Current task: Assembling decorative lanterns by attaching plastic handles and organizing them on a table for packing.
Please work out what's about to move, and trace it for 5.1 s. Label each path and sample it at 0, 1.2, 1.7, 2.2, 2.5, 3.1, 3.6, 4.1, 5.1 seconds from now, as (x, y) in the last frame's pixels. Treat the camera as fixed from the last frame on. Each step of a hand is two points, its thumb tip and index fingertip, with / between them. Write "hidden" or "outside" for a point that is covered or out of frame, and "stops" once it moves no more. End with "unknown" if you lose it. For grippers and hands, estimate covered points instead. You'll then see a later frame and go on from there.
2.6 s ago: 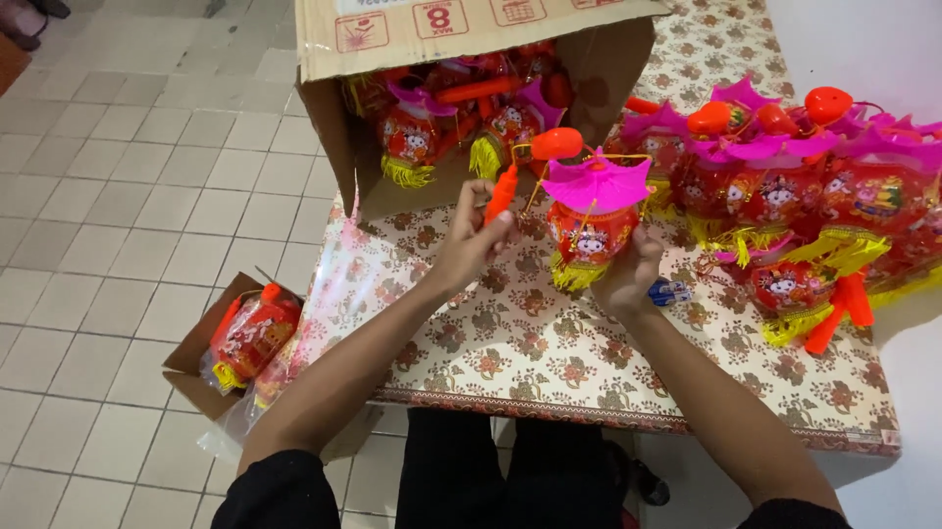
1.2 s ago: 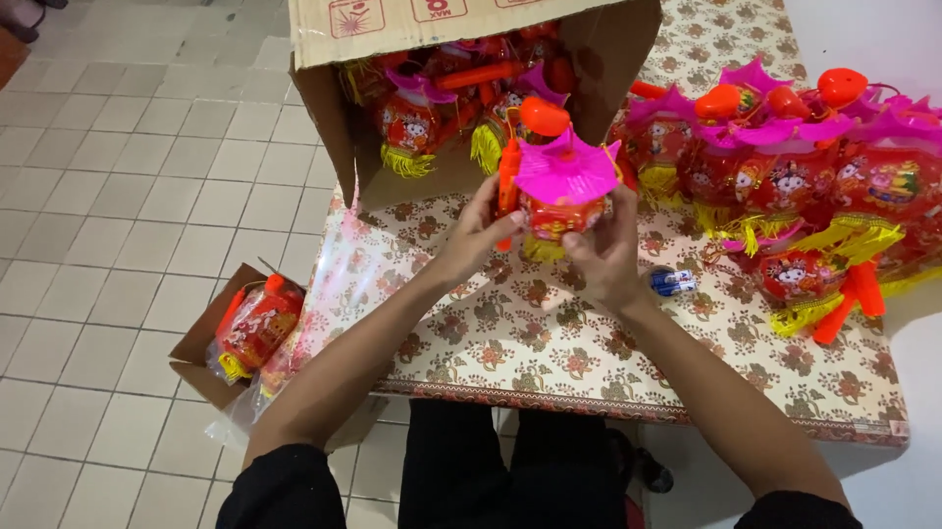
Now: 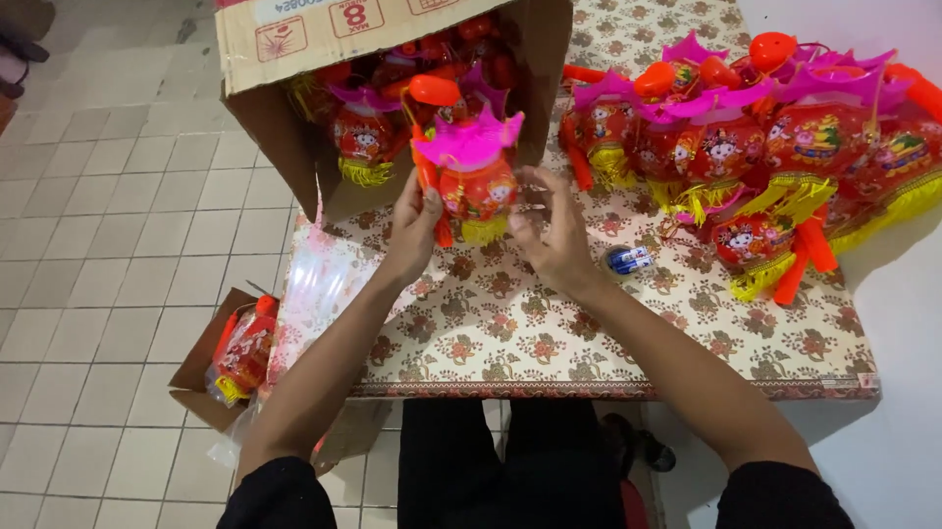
red lantern with pink top: (474, 179) (905, 160) (924, 115) (906, 112) (909, 107) (862, 108) stops
red lantern with pink top: (463, 117) (463, 117) (463, 117) (463, 117) (463, 117) (463, 117) (473, 117) (434, 133) (380, 179)
orange plastic handle tube: hidden (495, 150) (495, 150) (495, 150) (495, 150) (495, 150) (495, 150) (489, 150) (554, 167)
left hand: (434, 184)/(442, 150) (843, 199)/(805, 88) (886, 142)/(891, 77) (851, 129)/(824, 65) (817, 123)/(810, 89) (609, 183)/(604, 172) (481, 152)/(452, 105) (450, 162)/(410, 118) (363, 164)/(374, 167)
right hand: (512, 217)/(529, 172) (899, 226)/outside outside (941, 152)/outside (927, 144)/outside (610, 213)/(607, 199) (489, 220)/(497, 201) (516, 215)/(534, 163) (541, 190)/(539, 164)

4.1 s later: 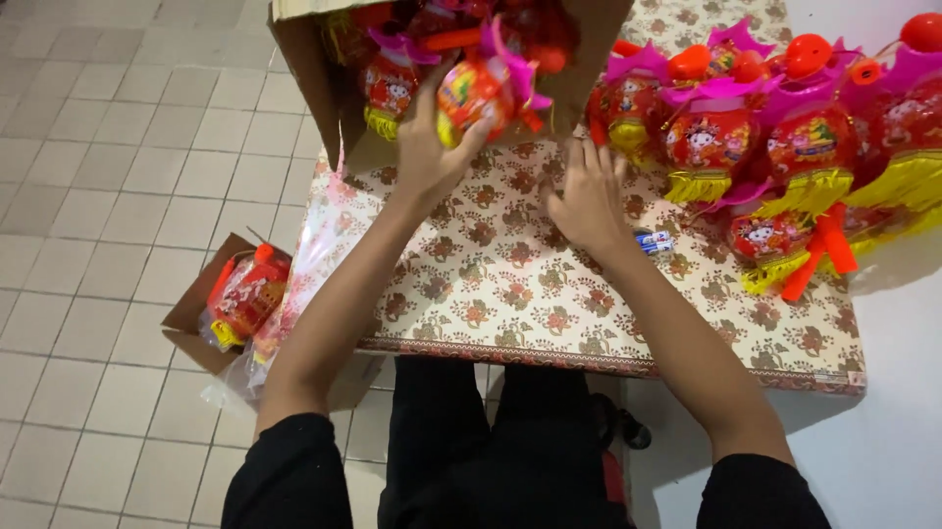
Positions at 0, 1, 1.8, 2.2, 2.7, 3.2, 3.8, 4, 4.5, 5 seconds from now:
red lantern with pink top: (478, 93) (419, 135) (412, 170) stops
orange plastic handle tube: (530, 118) (590, 143) (557, 201) (556, 206) (555, 195) (565, 193) (560, 194) (561, 193) (563, 197) (562, 201)
left hand: (494, 124)/(454, 74) (403, 117)/(409, 122) (547, 209)/(542, 178) (537, 211)/(525, 199) (535, 206)/(525, 186) (534, 203)/(521, 187) (531, 206)/(524, 185) (530, 205)/(527, 184) (528, 204)/(526, 184) (532, 208)/(527, 193)
right hand: (544, 188)/(569, 137) (579, 164)/(579, 137) (564, 195)/(567, 211) (552, 208)/(552, 199) (565, 191)/(566, 189) (564, 193)/(567, 182) (560, 195)/(563, 183) (560, 197)/(563, 182) (560, 203)/(564, 186) (559, 201)/(569, 192)

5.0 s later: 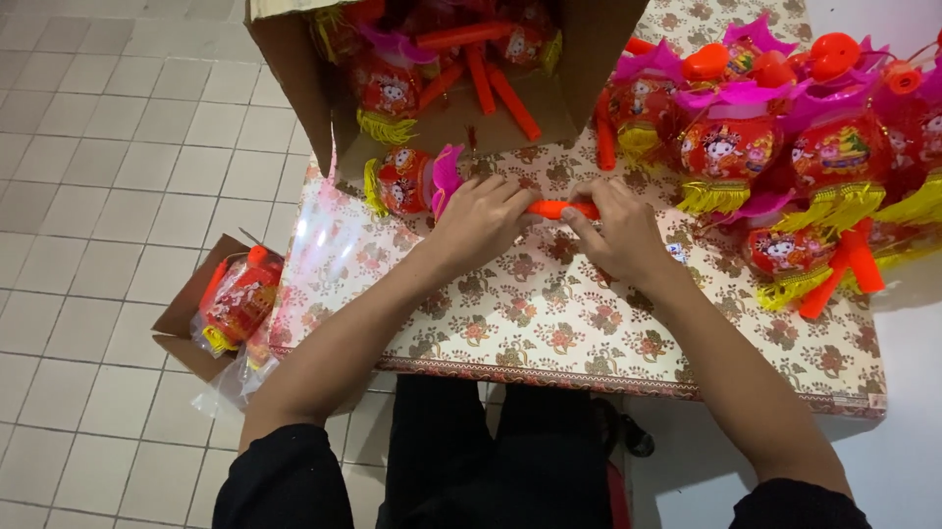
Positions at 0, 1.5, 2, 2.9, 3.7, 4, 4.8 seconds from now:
orange plastic handle tube: (567, 210) (586, 195) (580, 195) (557, 217) (557, 220) (553, 216) (539, 215)
left hand: (534, 219)/(529, 203) (522, 210)/(514, 199) (526, 222)/(525, 210) (526, 238)/(532, 214) (529, 251)/(543, 216) (555, 236)/(558, 212) (553, 221)/(557, 204)
right hand: (563, 212)/(574, 202) (577, 206)/(588, 186) (566, 207)/(588, 172) (568, 212)/(578, 216) (573, 216)/(585, 216) (566, 227)/(573, 215) (610, 270)/(616, 262)

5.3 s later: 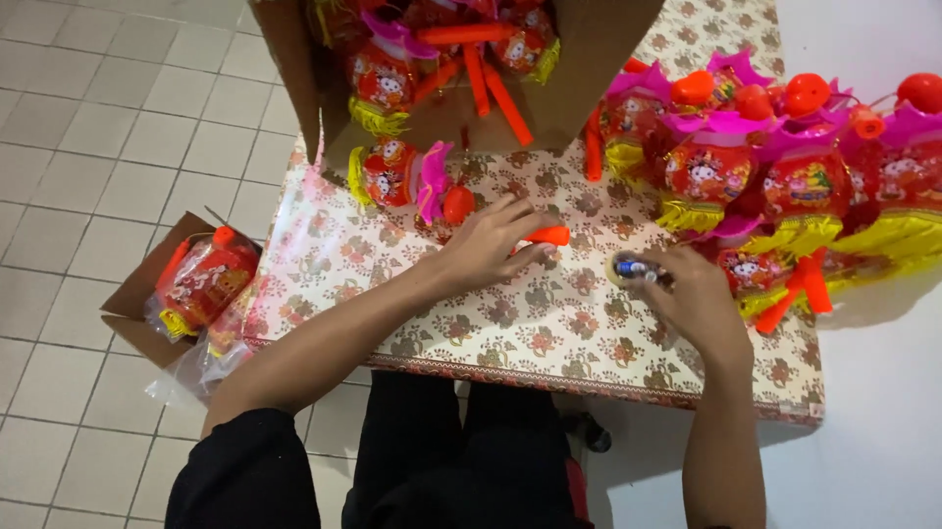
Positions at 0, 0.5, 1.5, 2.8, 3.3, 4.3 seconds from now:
orange plastic handle tube: (542, 235) (529, 215) (533, 220) (534, 220) (537, 232) (589, 185)
pair of blue batteries: (637, 269) (618, 225) (575, 220) (583, 222) hidden hidden
left hand: (555, 246)/(558, 226) (542, 230)/(551, 204) (540, 235)/(548, 207) (538, 232)/(549, 207) (544, 243)/(549, 224) (501, 248)/(525, 241)
right hand: (627, 286)/(636, 261) (613, 230)/(622, 212) (567, 232)/(594, 230) (566, 221)/(568, 224) (564, 234)/(541, 209) (571, 208)/(601, 171)

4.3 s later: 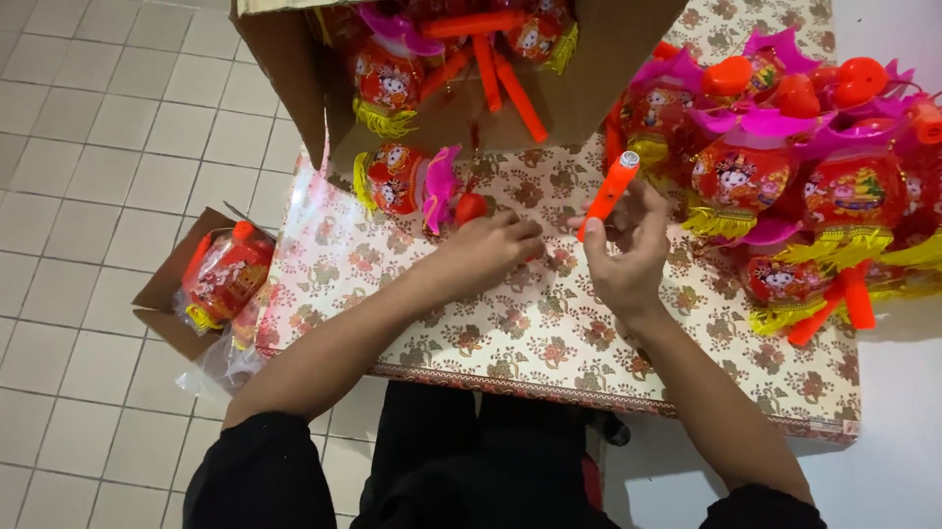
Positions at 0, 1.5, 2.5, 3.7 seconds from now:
orange plastic handle tube: (608, 195) (569, 222) (568, 229) (582, 218)
left hand: (514, 257)/(539, 250) (530, 218)/(542, 206) (538, 230)/(543, 215) (533, 221)/(537, 200)
right hand: (587, 220)/(621, 180) (582, 234)/(579, 211) (576, 240)/(576, 220) (575, 229)/(586, 205)

